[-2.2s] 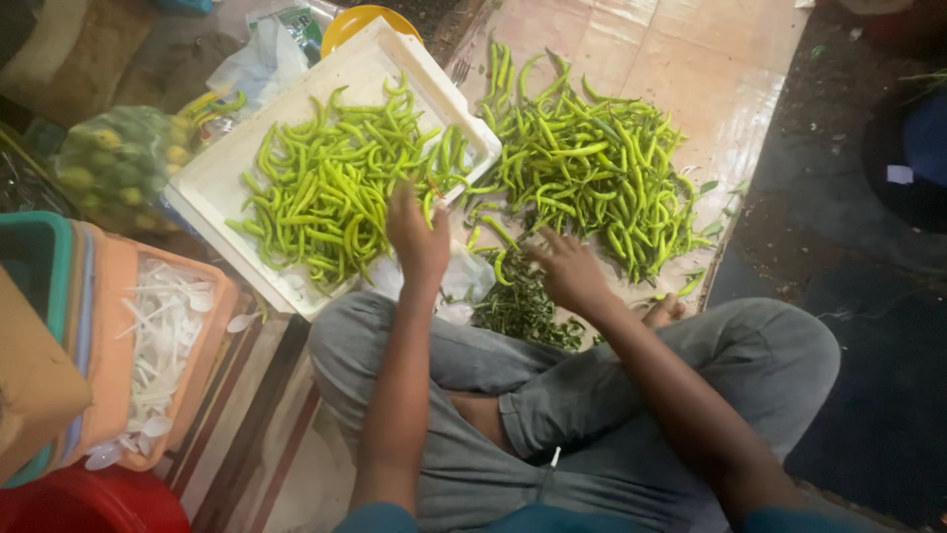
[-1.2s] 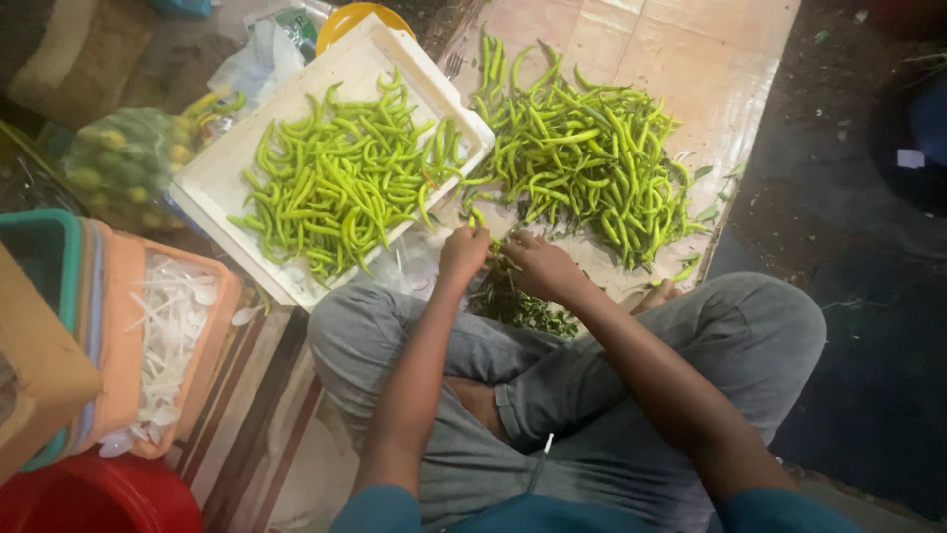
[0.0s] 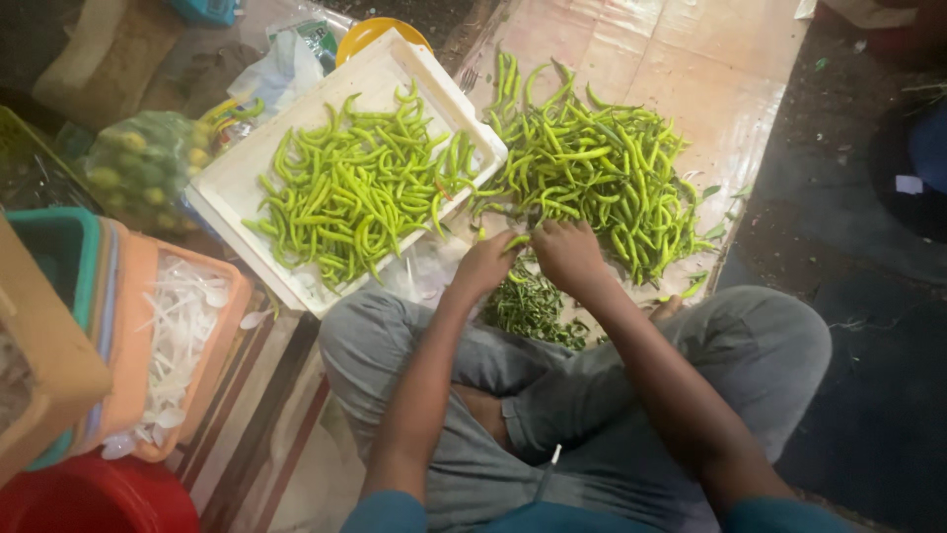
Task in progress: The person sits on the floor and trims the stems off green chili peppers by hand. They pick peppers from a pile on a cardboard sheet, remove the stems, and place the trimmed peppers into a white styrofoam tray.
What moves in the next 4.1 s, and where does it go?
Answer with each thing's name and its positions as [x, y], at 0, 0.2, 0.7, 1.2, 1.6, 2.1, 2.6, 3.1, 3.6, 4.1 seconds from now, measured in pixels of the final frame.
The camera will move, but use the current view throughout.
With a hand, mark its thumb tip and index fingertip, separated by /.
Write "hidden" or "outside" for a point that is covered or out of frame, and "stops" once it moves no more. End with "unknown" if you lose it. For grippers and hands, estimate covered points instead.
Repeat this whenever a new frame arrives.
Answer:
green chili pepper: hidden hidden [508, 268] [512, 238] [516, 251] [474, 227] [499, 243] hidden hidden hidden
left hand: [520, 249]/[517, 237] [526, 254]/[523, 254] [427, 194]/[396, 191] [513, 234]/[513, 245] [518, 251]/[518, 257] [483, 231]/[470, 221] [495, 247]/[502, 234] [517, 270]/[519, 249] [526, 243]/[533, 266] [475, 222]/[480, 225]
right hand: [537, 245]/[536, 238] [541, 255]/[548, 257] [540, 264]/[545, 251] [513, 278]/[517, 270] [532, 258]/[537, 253] [536, 275]/[552, 264] [538, 250]/[537, 225] [544, 261]/[540, 253] [537, 239]/[544, 238] [510, 281]/[501, 263]

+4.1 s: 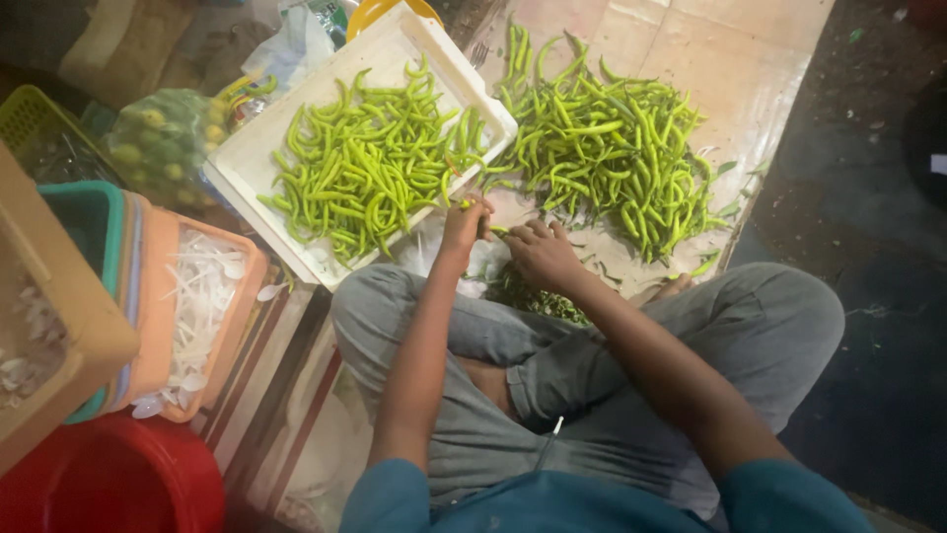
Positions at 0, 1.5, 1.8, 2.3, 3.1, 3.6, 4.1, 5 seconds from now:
left hand: [486, 200]/[490, 203] [513, 209]/[509, 224] [531, 248]/[523, 245] [535, 265]/[528, 260] [449, 198]/[433, 177] [537, 242]/[539, 248] [528, 266]/[532, 259] [495, 219]/[486, 181]
right hand: [520, 260]/[511, 242] [533, 266]/[511, 247] [546, 241]/[541, 232] [545, 260]/[555, 263] [539, 239]/[535, 215] [551, 237]/[548, 224] [539, 263]/[553, 262] [553, 230]/[549, 215]

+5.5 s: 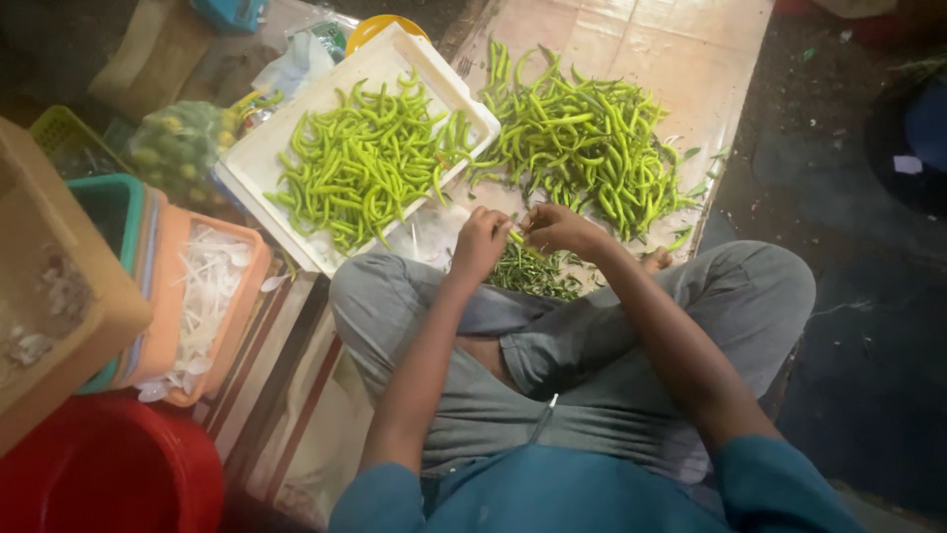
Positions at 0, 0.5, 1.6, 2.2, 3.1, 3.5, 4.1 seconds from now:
left hand: [507, 222]/[505, 218] [482, 212]/[483, 205] [503, 221]/[509, 233] [472, 205]/[462, 183] [490, 231]/[486, 219] [501, 213]/[499, 192] [519, 236]/[518, 227]
right hand: [527, 240]/[525, 230] [530, 240]/[528, 246] [531, 228]/[534, 221] [543, 223]/[542, 206] [545, 177]/[540, 158] [498, 210]/[495, 203] [531, 239]/[540, 237]

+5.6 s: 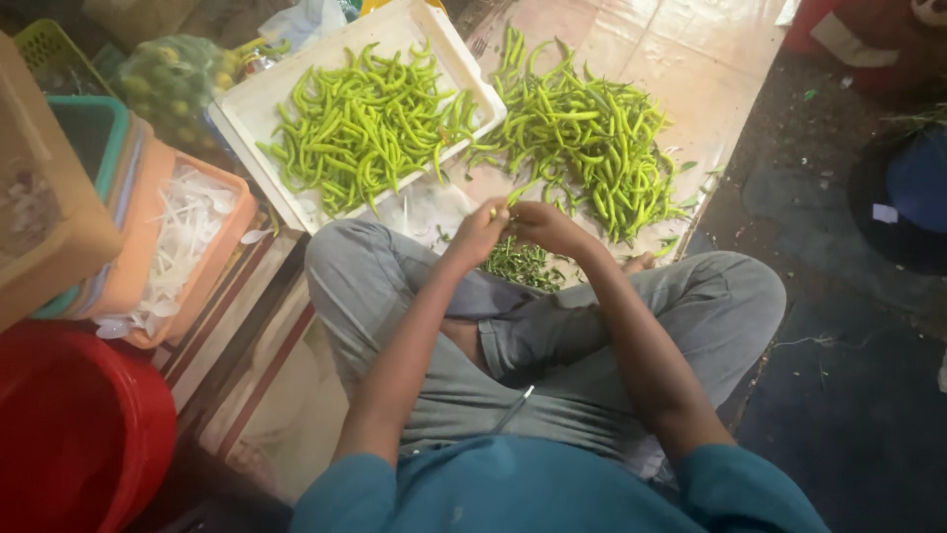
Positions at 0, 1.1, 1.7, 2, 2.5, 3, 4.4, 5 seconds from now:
green chili pepper: [521, 191] [514, 231] [511, 219] [494, 223] [491, 229] [465, 214] hidden hidden
left hand: [505, 210]/[505, 206] [484, 234]/[469, 232] [500, 206]/[508, 205] [512, 222]/[518, 236] [504, 226]/[499, 242] [491, 205]/[478, 221] [413, 114]/[411, 129] [482, 205]/[462, 185]
right hand: [511, 228]/[504, 220] [525, 236]/[519, 220] [521, 212]/[521, 206] [525, 219]/[522, 221] [524, 229]/[532, 229] [510, 230]/[513, 223] [561, 244]/[558, 218] [552, 233]/[539, 226]

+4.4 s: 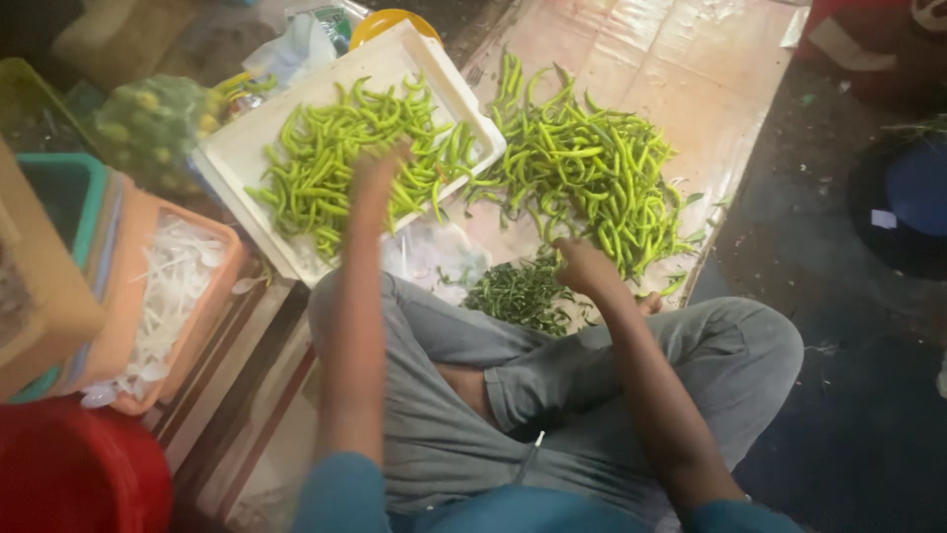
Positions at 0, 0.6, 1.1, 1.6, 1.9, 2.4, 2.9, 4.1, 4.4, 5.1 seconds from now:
left hand: [407, 141]/[405, 155] [481, 231]/[459, 209] [491, 237]/[488, 223] [521, 268]/[521, 263] [516, 263]/[514, 260] [507, 255]/[513, 263] [488, 226]/[491, 232] [489, 230]/[503, 217] [505, 247]/[488, 204] [499, 265]/[507, 225]
right hand: [562, 266]/[558, 239] [552, 255]/[539, 247] [537, 234]/[538, 229] [533, 274]/[538, 272] [521, 269]/[535, 271] [510, 263]/[519, 259] [528, 241]/[527, 238] [506, 254]/[505, 244] [507, 252]/[504, 237] [505, 279]/[505, 262]

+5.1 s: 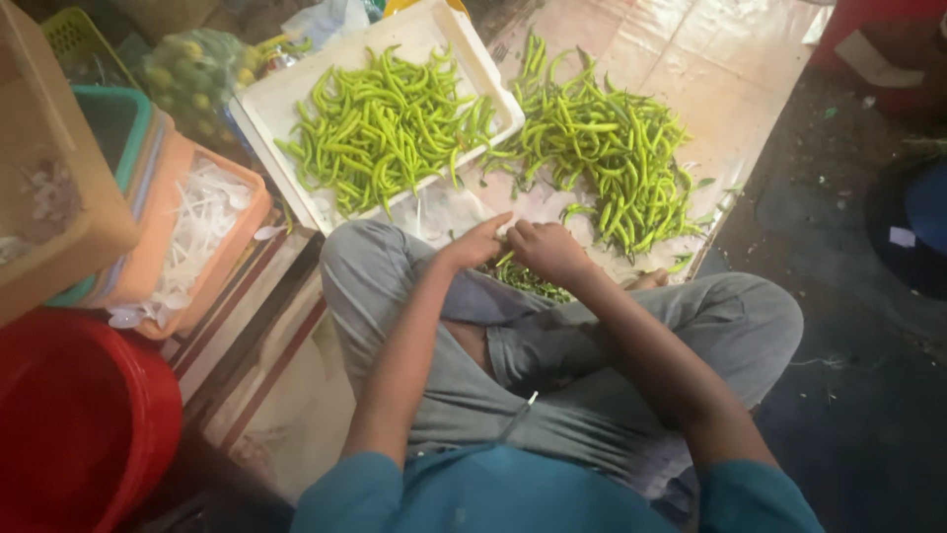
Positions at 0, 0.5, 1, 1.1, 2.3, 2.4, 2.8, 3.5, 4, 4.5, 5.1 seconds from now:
curved green chili pepper: [576, 210] [576, 210] [576, 210] [576, 210] [576, 210] [576, 210] [576, 210] [576, 210] [576, 210] [575, 213] [531, 238]
left hand: [510, 246]/[521, 208] [511, 249]/[520, 210] [503, 225]/[513, 205] [505, 225]/[515, 207] [520, 243]/[527, 243] [526, 249]/[527, 255] [515, 231]/[507, 234] [528, 225]/[525, 227] [537, 225]/[536, 241] [495, 190]/[500, 210] [540, 237]/[541, 253]
right hand: [515, 258]/[516, 240] [520, 239]/[524, 241] [535, 249]/[536, 235] [533, 250]/[529, 237] [538, 251]/[533, 257] [534, 253]/[540, 253] [537, 234]/[547, 236] [539, 249]/[544, 247] [538, 237]/[548, 239] [581, 244]/[575, 232] [552, 247]/[548, 241]

